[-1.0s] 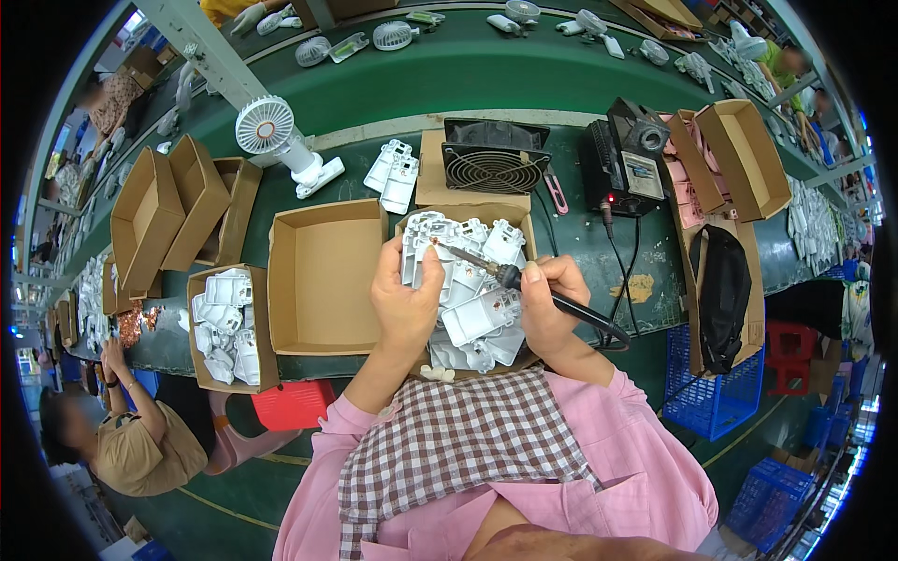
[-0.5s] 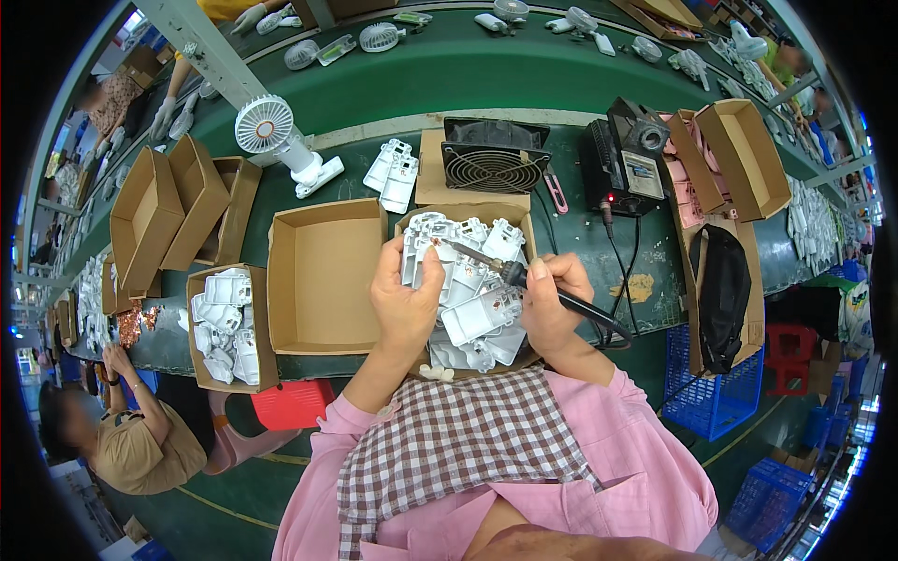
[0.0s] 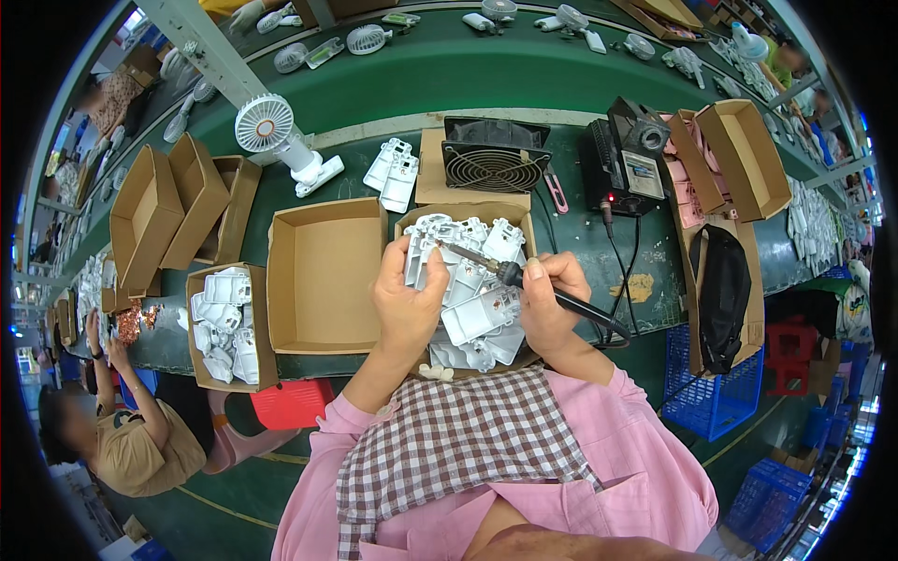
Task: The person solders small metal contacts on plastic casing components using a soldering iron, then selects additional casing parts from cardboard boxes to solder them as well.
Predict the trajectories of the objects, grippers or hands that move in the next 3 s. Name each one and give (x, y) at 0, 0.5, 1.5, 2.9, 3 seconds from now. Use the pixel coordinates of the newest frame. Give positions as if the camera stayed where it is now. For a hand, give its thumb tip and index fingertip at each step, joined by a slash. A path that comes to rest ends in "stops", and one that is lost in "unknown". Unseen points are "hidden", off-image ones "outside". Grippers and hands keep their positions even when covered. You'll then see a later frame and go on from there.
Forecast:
right hand: (530, 265)/(536, 279) (548, 266)/(551, 277) (536, 267)/(542, 279) stops

